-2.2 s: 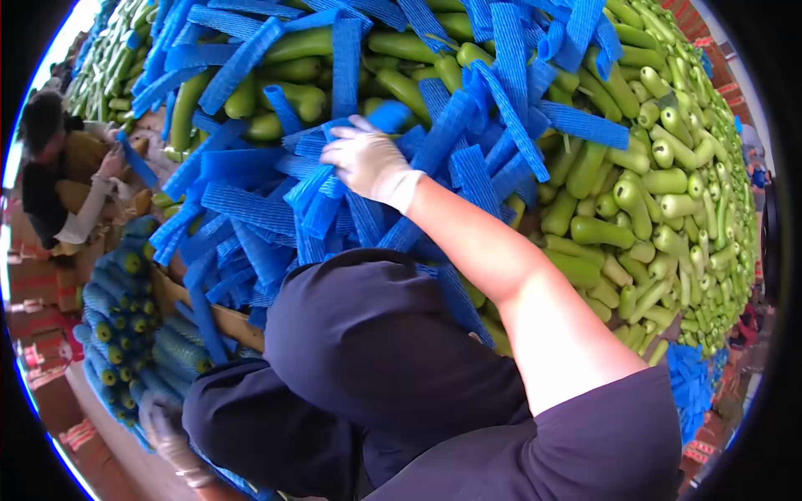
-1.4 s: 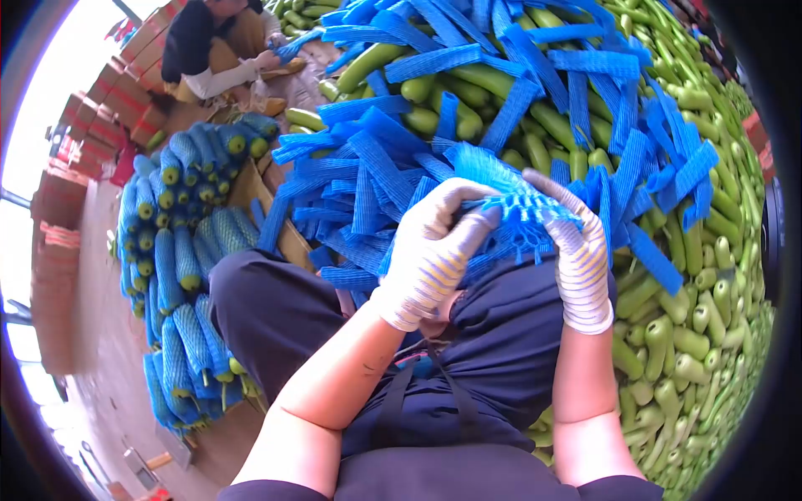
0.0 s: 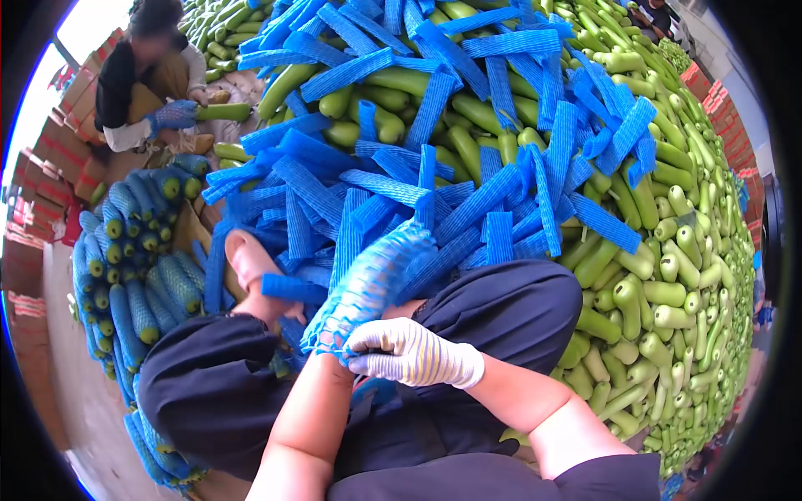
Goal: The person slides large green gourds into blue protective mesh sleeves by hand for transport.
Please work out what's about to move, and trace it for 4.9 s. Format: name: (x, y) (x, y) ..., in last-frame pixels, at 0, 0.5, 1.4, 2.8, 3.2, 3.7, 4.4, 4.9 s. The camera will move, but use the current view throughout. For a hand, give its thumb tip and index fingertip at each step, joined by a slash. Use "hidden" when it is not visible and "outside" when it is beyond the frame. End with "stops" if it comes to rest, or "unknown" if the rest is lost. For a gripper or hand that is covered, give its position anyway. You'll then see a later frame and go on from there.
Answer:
blue mesh sleeve: (370, 286) (344, 291) (333, 326) (289, 314) (282, 315) (299, 313) (316, 304) (282, 261)
large green gourd: hidden (374, 94) (374, 233) (292, 256) (282, 253) (305, 257) (318, 303) (279, 255)
left hand: (410, 263)/(419, 240) (365, 254)/(365, 236) (353, 255)/(356, 249) (339, 300)/(320, 285) (344, 309)/(315, 288) (335, 310)/(324, 285) (297, 369)/(311, 343) (138, 330)/(185, 283)
right hand: (355, 367)/(346, 357) (378, 132)/(389, 105) (375, 237)/(362, 243) (320, 276)/(321, 268) (321, 300)/(317, 277) (333, 247)/(332, 250) (347, 219)/(348, 214) (295, 221)/(283, 226)

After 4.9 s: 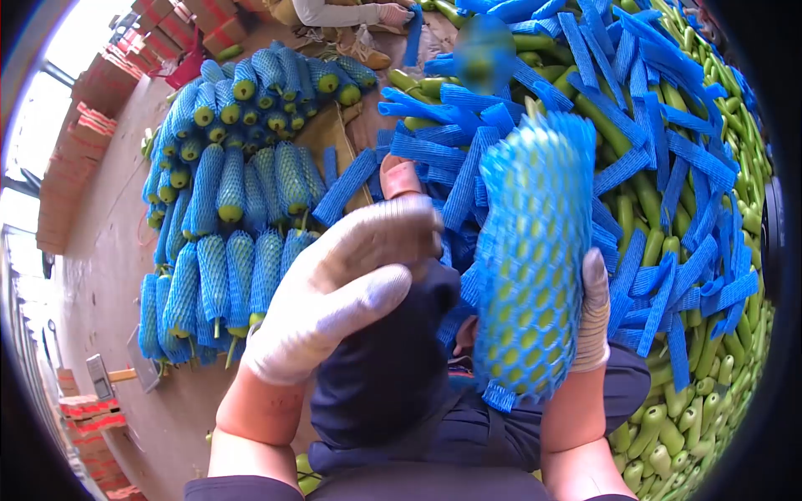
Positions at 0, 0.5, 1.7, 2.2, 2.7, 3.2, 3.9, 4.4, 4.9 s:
blue mesh sleeve: (533, 261) (293, 234) hidden hidden hidden hidden hidden hidden hidden
large green gourd: (533, 253) (293, 230) hidden hidden hidden hidden hidden hidden hidden
blue mesh sleeve: hidden hidden (515, 220) (532, 311) (550, 290) (585, 296) (577, 308) (577, 308) (578, 297)
left hand: (403, 289)/(434, 228) (242, 231)/(303, 202) (388, 126)/(391, 112) (556, 294)/(555, 279) (542, 266)/(536, 264) (571, 302)/(570, 302) (570, 315)/(570, 303) (570, 320)/(573, 298) (585, 348)/(607, 337)
right hand: (600, 248)/(534, 221) (395, 159)/(390, 138) (528, 223)/(517, 195) (554, 296)/(544, 267) (557, 340)/(568, 286) (583, 327)/(573, 316) (576, 330)/(562, 332) (579, 323)/(569, 321) (577, 303)/(577, 293)

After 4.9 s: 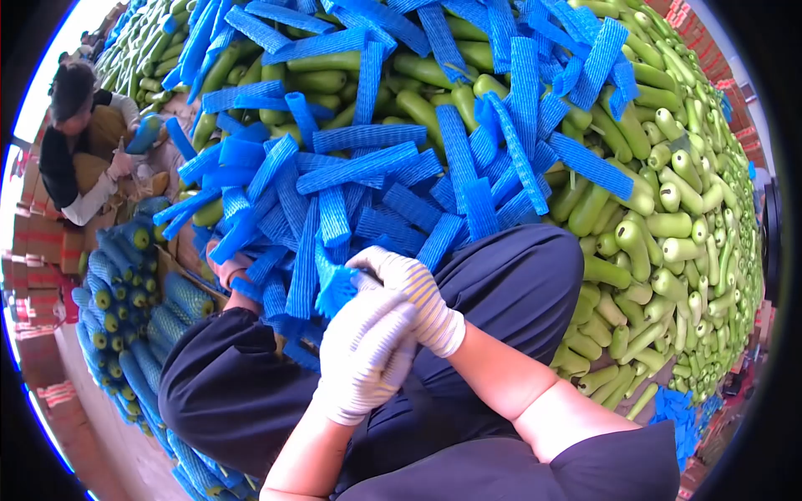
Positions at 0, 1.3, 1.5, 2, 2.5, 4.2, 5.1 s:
blue mesh sleeve: (336, 282) (307, 280) (296, 258) (305, 291) (291, 287) (307, 367) (331, 323)
large green gourd: hidden hidden hidden (362, 149) (353, 172) (311, 261) (332, 313)
left hand: (385, 321)/(389, 299) (340, 232)/(322, 205) (323, 190)/(303, 166) (338, 252)/(336, 247) (311, 227)/(295, 203) (317, 303)/(313, 291) (340, 348)/(329, 317)
right hand: (360, 275)/(356, 264) (315, 324)/(310, 316) (363, 151)/(364, 132) (372, 179)/(382, 165) (386, 200)/(386, 171) (312, 311)/(313, 312) (341, 222)/(342, 221)

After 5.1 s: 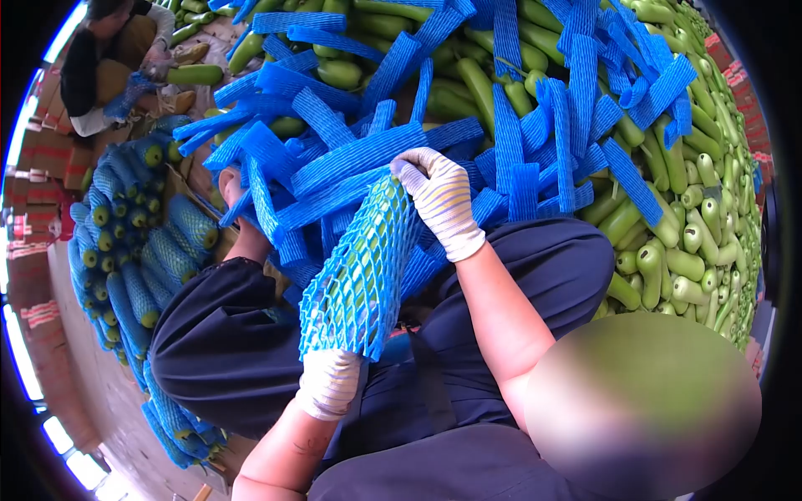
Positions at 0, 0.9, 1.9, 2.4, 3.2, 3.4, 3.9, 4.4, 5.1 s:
blue mesh sleeve: (361, 273) (321, 403) (112, 375) (122, 355) hidden hidden hidden hidden hidden
large green gourd: (365, 263) (316, 396) (109, 374) (121, 354) hidden hidden hidden hidden hidden
blue mesh sleeve: hidden hidden hidden hidden (386, 69) (386, 69) (384, 75) (381, 87) (395, 63)
left hand: (367, 304)/(360, 267) (277, 433)/(301, 316) (111, 370)/(102, 375) (130, 366)/(117, 371) (149, 249)/(149, 219) (200, 196)/(211, 142) (366, 76)/(364, 65) (370, 83)/(370, 80) (402, 110)/(412, 87)
right hand: (395, 165)/(394, 166) (382, 464)/(333, 289) (326, 206)/(345, 161) (412, 80)/(406, 65) (434, 167)/(442, 131) (435, 110)/(441, 89) (400, 61)/(402, 65) (381, 83)/(380, 80) (399, 80)/(400, 69)

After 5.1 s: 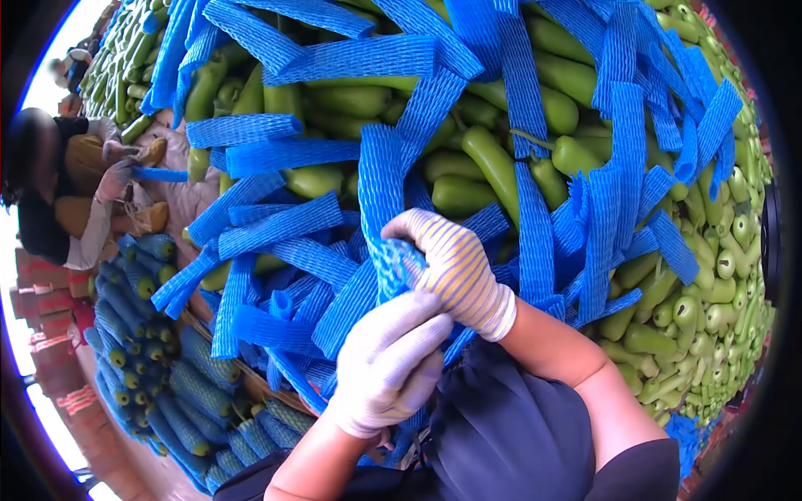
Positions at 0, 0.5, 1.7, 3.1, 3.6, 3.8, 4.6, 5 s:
blue mesh sleeve: (386, 213) (408, 197) (382, 273) (357, 355) (373, 299) (352, 288) (189, 372) (191, 364)
large green gourd: hidden (401, 152) (384, 160) (356, 249) (374, 292) (351, 292) (181, 378) (189, 366)
left hand: (417, 333)/(426, 306) (340, 267)/(352, 239) (416, 233)/(402, 205) (381, 291)/(381, 277) (357, 347)/(369, 315) (374, 367)/(348, 333) (170, 368)/(194, 365) (198, 364)/(182, 373)
right hand: (399, 249)/(396, 228) (382, 286)/(379, 272) (426, 143)/(413, 127) (381, 323)/(390, 326) (379, 217)/(379, 212) (381, 228)/(394, 191) (343, 347)/(329, 293) (358, 299)/(359, 268)

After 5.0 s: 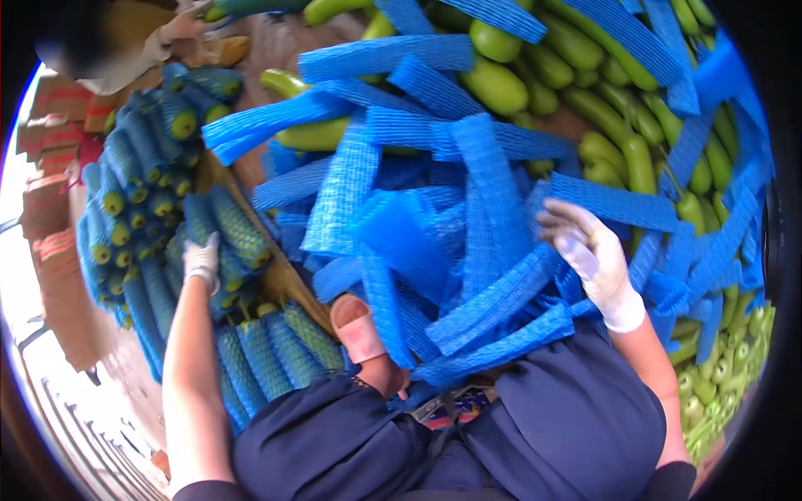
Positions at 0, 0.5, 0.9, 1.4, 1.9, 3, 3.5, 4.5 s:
blue mesh sleeve: (407, 240) (447, 205) (467, 194) (477, 225) (466, 244) (476, 185) (409, 195) (378, 264)
large green gourd: (499, 25) (499, 25) (499, 25) (499, 25) (499, 25) (499, 25) (499, 25) (583, 98)
left hand: (216, 234)/(188, 240) (318, 184)/(330, 128) (466, 233)/(466, 200) (501, 244)/(497, 227) (503, 250)/(526, 221) (469, 205)/(477, 170) (491, 168)/(496, 97) (436, 243)/(454, 169)
right hand: (557, 240)/(547, 204) (518, 232)/(500, 179) (526, 262)/(539, 156) (562, 300)/(531, 192) (527, 256)/(521, 229) (468, 304)/(462, 279) (417, 365)/(405, 348) (646, 191)/(538, 141)

